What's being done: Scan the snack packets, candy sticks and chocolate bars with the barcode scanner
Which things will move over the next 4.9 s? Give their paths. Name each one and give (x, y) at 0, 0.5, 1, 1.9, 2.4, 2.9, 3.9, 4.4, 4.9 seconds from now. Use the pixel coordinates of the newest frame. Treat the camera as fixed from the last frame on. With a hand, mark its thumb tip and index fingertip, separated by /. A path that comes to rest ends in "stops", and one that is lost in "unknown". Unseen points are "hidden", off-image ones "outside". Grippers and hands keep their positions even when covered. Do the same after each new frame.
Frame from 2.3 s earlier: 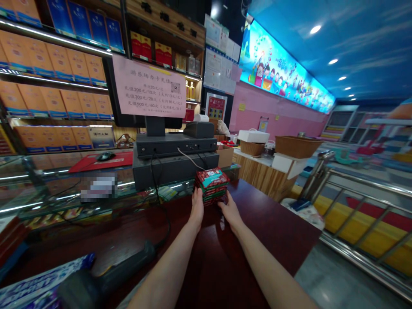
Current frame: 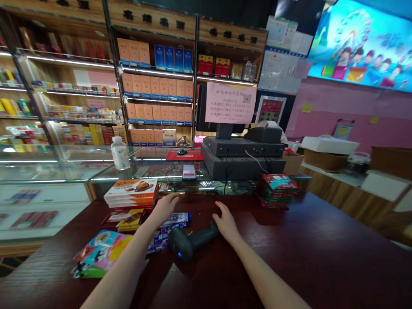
blue and white candy stick: (173, 216) (173, 216) (181, 207) (197, 205) (196, 204) (196, 202) (197, 199) (195, 200) (193, 199)
left hand: (178, 198)/(182, 196) (168, 222)/(173, 217) (182, 210)/(186, 206) (180, 211)/(183, 195) (174, 206)/(176, 198) (174, 205)/(176, 197) (179, 203)/(180, 190) (178, 204)/(180, 195) (176, 204)/(180, 194)
right hand: (215, 214)/(214, 202) (219, 212)/(215, 200) (209, 211)/(204, 196) (215, 205)/(211, 197) (213, 208)/(213, 204) (221, 206)/(217, 205) (218, 201)/(216, 199) (216, 203)/(214, 199) (215, 205)/(211, 195)

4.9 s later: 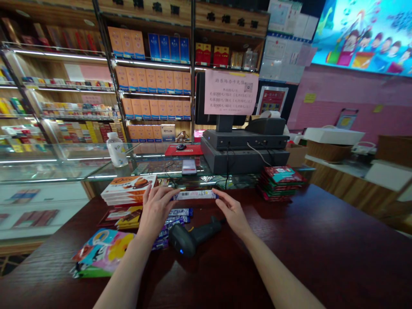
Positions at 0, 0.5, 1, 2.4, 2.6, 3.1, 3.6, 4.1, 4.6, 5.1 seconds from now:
blue and white candy stick: (194, 195) (184, 189) (180, 189) (181, 190) (181, 189) (181, 188) (188, 189) (198, 195) (201, 196) (207, 195)
black handheld barcode scanner: (191, 238) (191, 238) (191, 237) (202, 217) (202, 217) (191, 240) stops
left hand: (176, 200)/(180, 190) (166, 195)/(170, 186) (163, 196)/(167, 186) (165, 195)/(167, 186) (165, 195)/(167, 187) (165, 196)/(168, 186) (168, 195)/(172, 185) (179, 199)/(184, 189) (181, 200)/(185, 189) (189, 199)/(190, 195)
right hand: (217, 200)/(213, 190) (211, 227)/(201, 211) (206, 241)/(191, 223) (208, 227)/(203, 209) (208, 227)/(202, 209) (202, 248)/(191, 225) (205, 228)/(198, 212) (219, 204)/(214, 192) (223, 203)/(216, 197) (229, 196)/(224, 194)

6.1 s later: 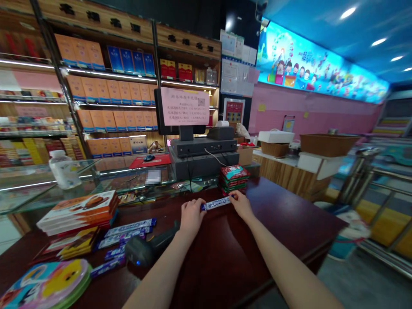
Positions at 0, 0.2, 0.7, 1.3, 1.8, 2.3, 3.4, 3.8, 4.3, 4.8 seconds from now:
blue and white candy stick: (217, 203) (224, 207) (223, 208) (235, 202) (239, 198) stops
blue and white candy stick: (131, 227) (131, 227) (131, 227) (131, 227) (131, 227) (131, 227) (131, 227) (131, 227) (133, 223) (148, 205)
left hand: (204, 211)/(205, 205) (210, 214)/(213, 208) (211, 215)/(214, 207) (214, 216)/(221, 212) (214, 215)/(222, 212) (205, 210)/(213, 207) (117, 226)/(128, 223) (111, 229)/(121, 226) (114, 226)/(124, 223) (133, 214)/(139, 201)
right hand: (230, 197)/(229, 196) (236, 201)/(235, 199) (234, 205)/(226, 202) (232, 209)/(228, 204) (235, 204)/(232, 200) (225, 204)/(221, 199) (164, 213)/(161, 211) (151, 224)/(148, 220) (154, 221)/(149, 219) (174, 206)/(165, 200)

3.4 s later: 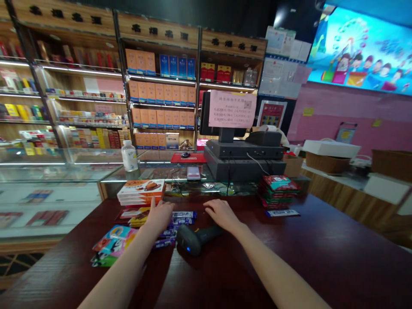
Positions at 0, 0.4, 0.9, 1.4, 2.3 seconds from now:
blue and white candy stick: (180, 215) (180, 215) (181, 212) (199, 199) (198, 200)
left hand: (169, 211)/(176, 210) (164, 211)/(169, 211) (166, 209)/(171, 209) (184, 203)/(189, 193) (182, 201)/(182, 193)
right hand: (207, 208)/(203, 206) (194, 215)/(191, 211) (197, 214)/(192, 210) (218, 204)/(211, 197) (218, 201)/(215, 199)

